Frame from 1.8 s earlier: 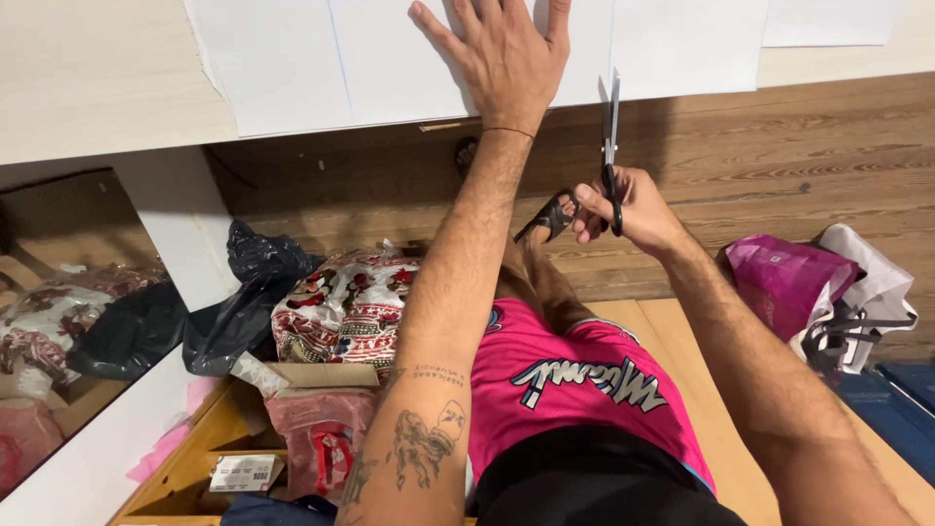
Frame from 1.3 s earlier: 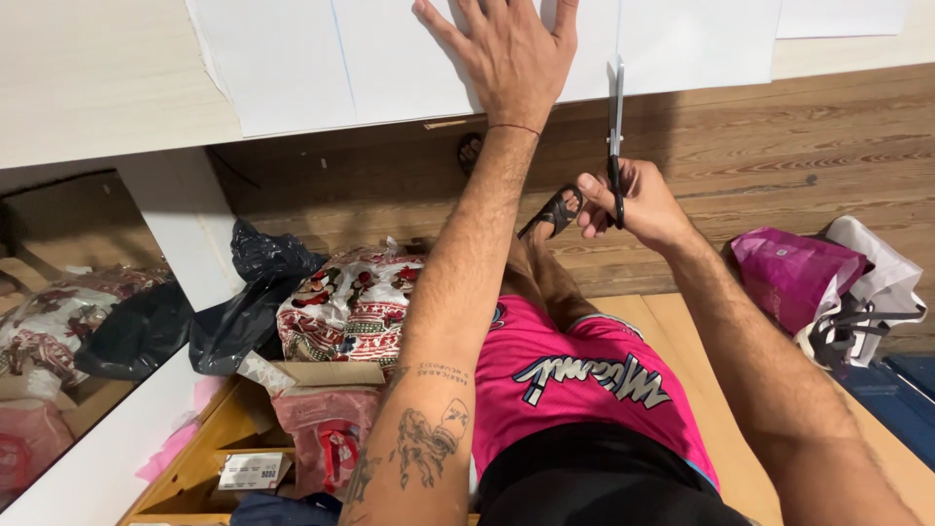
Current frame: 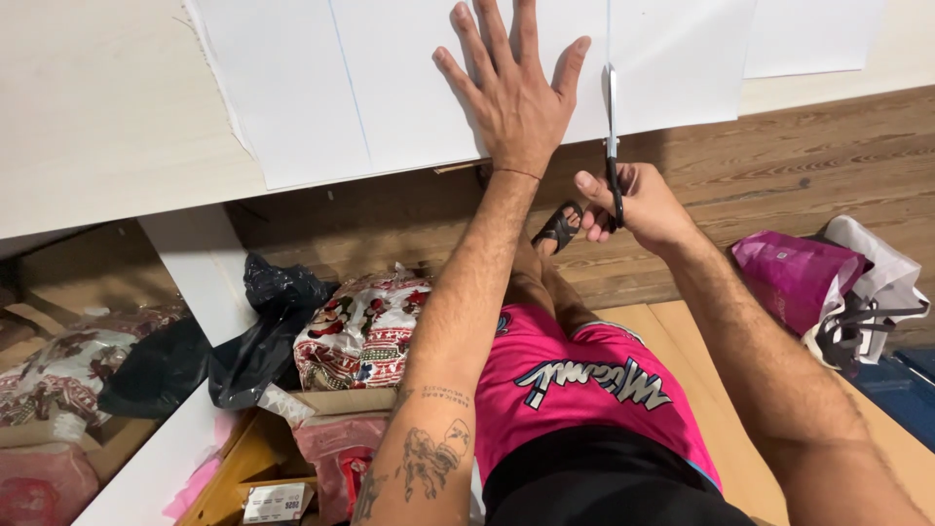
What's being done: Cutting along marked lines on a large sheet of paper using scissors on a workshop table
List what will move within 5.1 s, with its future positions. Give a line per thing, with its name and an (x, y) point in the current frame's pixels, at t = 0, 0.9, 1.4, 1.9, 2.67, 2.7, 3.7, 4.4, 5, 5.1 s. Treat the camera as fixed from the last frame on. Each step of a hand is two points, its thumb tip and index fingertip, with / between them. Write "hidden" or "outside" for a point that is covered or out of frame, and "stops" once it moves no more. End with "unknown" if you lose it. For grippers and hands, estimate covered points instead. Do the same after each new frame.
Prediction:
black-handled metal scissors: (612, 146) (613, 68) (610, 9) outside outside outside (638, 51) (505, 204) (494, 203) (496, 202)
left hand: (589, 42)/outside (582, 36)/outside (580, 33)/outside (586, 24)/outside (586, 19)/outside (585, 19)/outside (483, 1)/outside (433, 40)/outside (442, 59)/outside (443, 54)/outside
right hand: (575, 179)/(592, 208) (573, 102)/(586, 134) (567, 41)/(590, 84) outside/(589, 32) outside outside (602, 99)/(613, 129) (478, 233)/(495, 243) (457, 230)/(488, 248) (461, 231)/(482, 246)

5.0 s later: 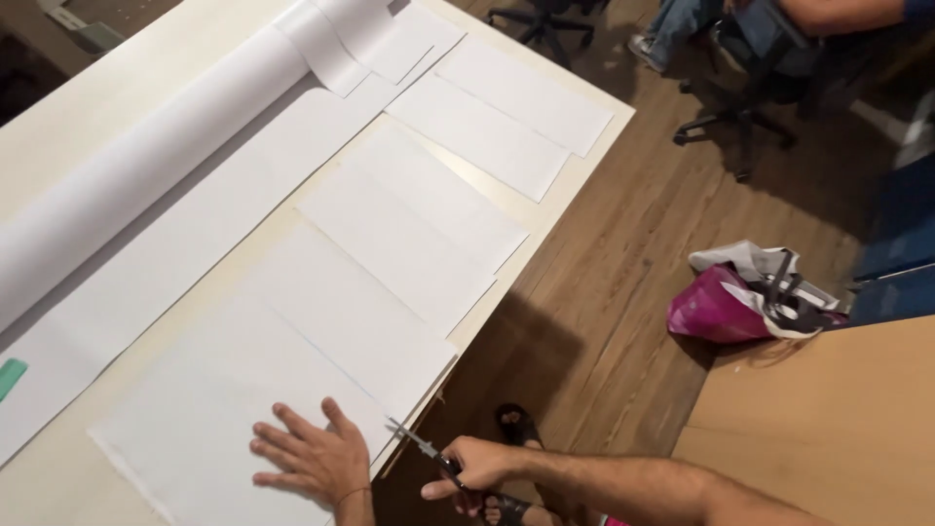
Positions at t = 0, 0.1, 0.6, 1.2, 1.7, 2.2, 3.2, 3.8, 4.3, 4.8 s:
black-handled metal scissors: (431, 451) (434, 449) (434, 438) (434, 429) (428, 429) (425, 432) (404, 416) (375, 395) (344, 370) (317, 342)
left hand: (331, 401)/(270, 406) (332, 398)/(274, 403) (332, 391)/(276, 400) (325, 395)/(276, 402) (328, 395)/(277, 404) (340, 391)/(291, 397) (341, 386)/(289, 387) (341, 383)/(292, 384) (343, 385)/(290, 384) (330, 385)/(275, 383)
right hand: (422, 496)/(456, 487) (427, 493)/(454, 492) (431, 474)/(450, 479) (432, 464)/(466, 481) (424, 468)/(457, 475) (422, 473)/(454, 489) (398, 450)/(429, 456) (368, 427)/(404, 443) (334, 399)/(368, 414) (303, 372)/(341, 376)

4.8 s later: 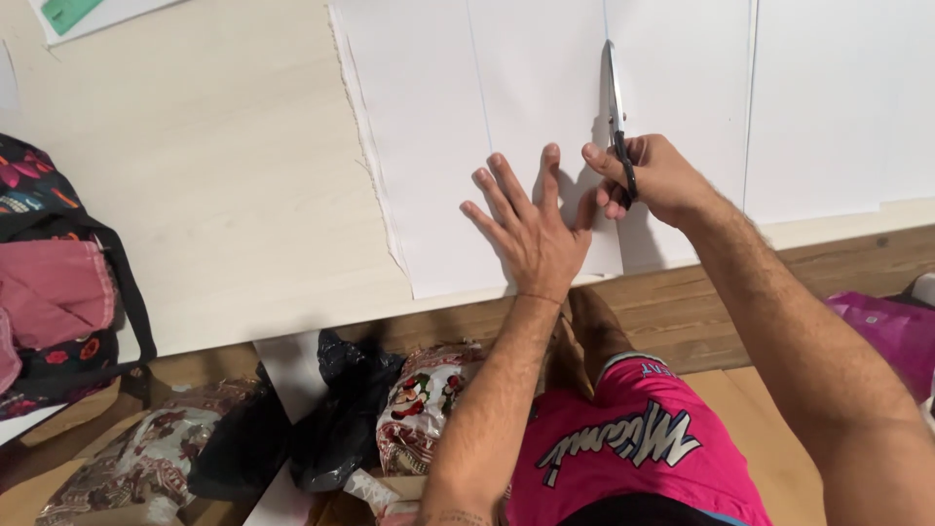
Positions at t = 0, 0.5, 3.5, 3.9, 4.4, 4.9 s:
black-handled metal scissors: (617, 124) (612, 37) (607, 386) (470, 343) (548, 324) (539, 297)
left hand: (599, 193)/(552, 145) (606, 194)/(551, 145) (460, 244)/(430, 202) (460, 252)/(432, 211) (442, 188)/(394, 161) (499, 178)/(459, 139)
right hand: (579, 150)/(603, 181) (571, 61)/(597, 102) (583, 366)/(551, 372) (482, 383)/(501, 361) (520, 337)/(528, 362) (514, 320)/(533, 353)

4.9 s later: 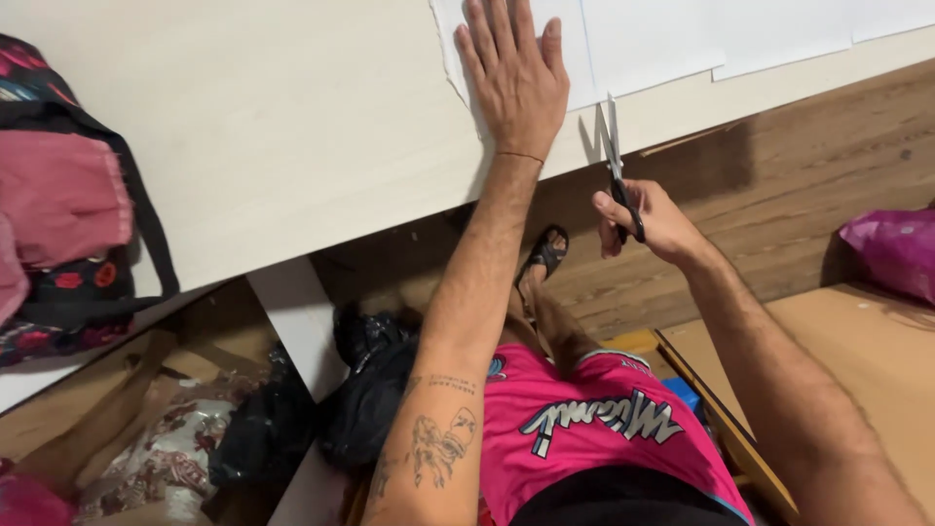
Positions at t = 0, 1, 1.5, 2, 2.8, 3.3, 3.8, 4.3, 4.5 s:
black-handled metal scissors: (615, 167) (612, 153) (621, 178) (653, 145) outside outside outside (611, 277) (540, 304)
left hand: (560, 27)/outside (564, 25)/outside (571, 23)/outside (700, 136)/(697, 150) outside outside outside (648, 265)/(656, 249) (572, 292)/(586, 273)
right hand: (588, 196)/(608, 239) (582, 190)/(611, 208) (600, 231)/(608, 236) (742, 224)/(761, 172) unknown

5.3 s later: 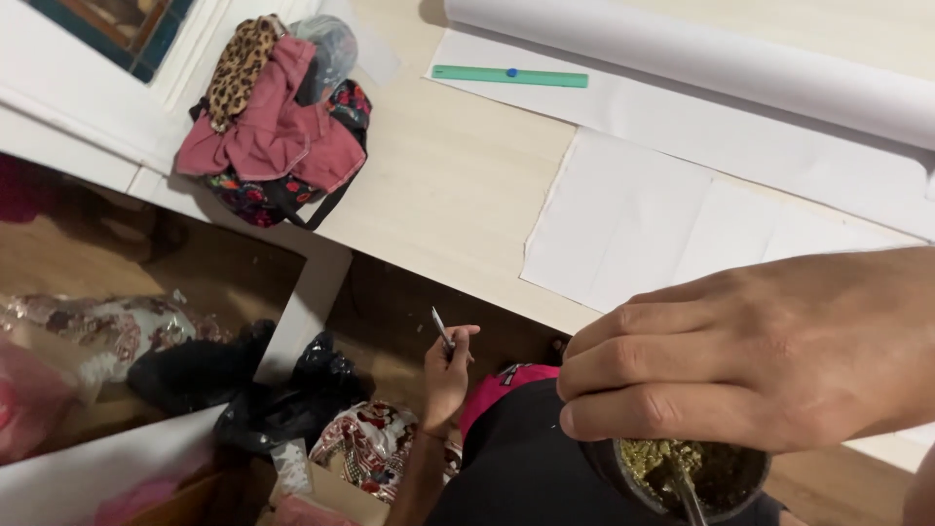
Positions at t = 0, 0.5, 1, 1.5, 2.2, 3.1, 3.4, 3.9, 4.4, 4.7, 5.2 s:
black-handled metal scissors: (446, 336) (408, 312) (315, 269) (332, 225) (514, 304) (578, 333) (573, 324) (572, 318) stops
dark mate gourd with metal straw: (676, 460) (511, 206) (418, 148) (401, 134) stops
left hand: (461, 331)/(478, 330) (425, 306)/(443, 305) (329, 261)/(347, 262) (336, 223)/(348, 224) (521, 291)/(531, 307) (568, 294)/(569, 280) (568, 293)/(565, 286) (569, 290)/(569, 275) (575, 268)/(572, 242) (586, 253)/(583, 224) (587, 253)/(584, 224)
right hand: (652, 427)/(569, 423) (534, 249)/(456, 189) (424, 173)/(405, 130) (421, 182)/(395, 114) (502, 340)/(522, 325) (568, 336)/(563, 353) (565, 327)/(558, 344) (555, 325)/(561, 341) (550, 321)/(558, 338) (552, 320)/(558, 337) (554, 315)/(556, 330)

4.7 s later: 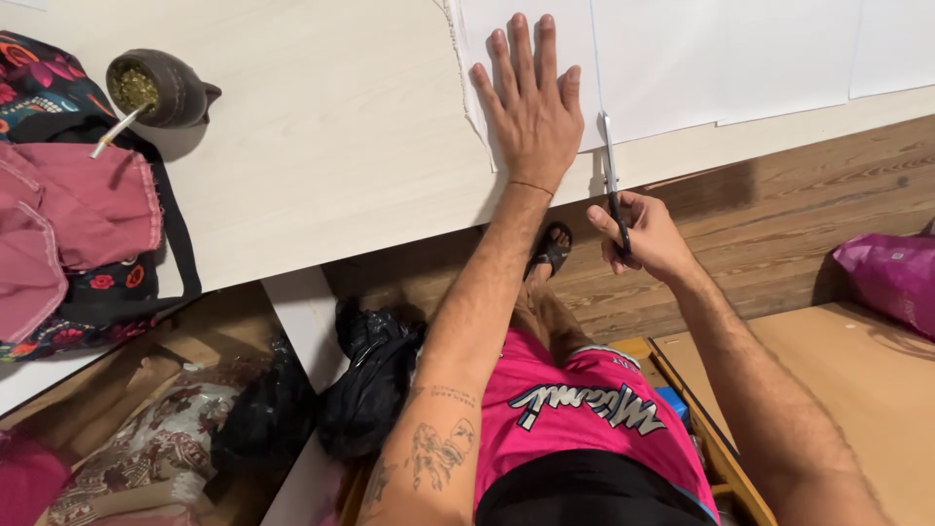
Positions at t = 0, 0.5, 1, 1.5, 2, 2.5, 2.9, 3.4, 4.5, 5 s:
black-handled metal scissors: (611, 184) (612, 180) (610, 160) (608, 135) (609, 105) (604, 70) (599, 28) outside outside outside
left hand: (579, 68)/(546, 19) (580, 68)/(547, 18) (580, 66)/(547, 16) (579, 67)/(548, 17) (578, 64)/(547, 16) (578, 65)/(548, 14) (573, 67)/(547, 13) (591, 57)/(542, 4) (619, 64)/outside (619, 76)/(539, 0)
right hand: (587, 209)/(607, 222) (587, 203)/(600, 216) (582, 184)/(600, 204) (583, 160)/(597, 179) (581, 131)/(597, 151) (576, 93)/(594, 123) (570, 49)/(589, 84) (562, 1)/(586, 44) outside outside

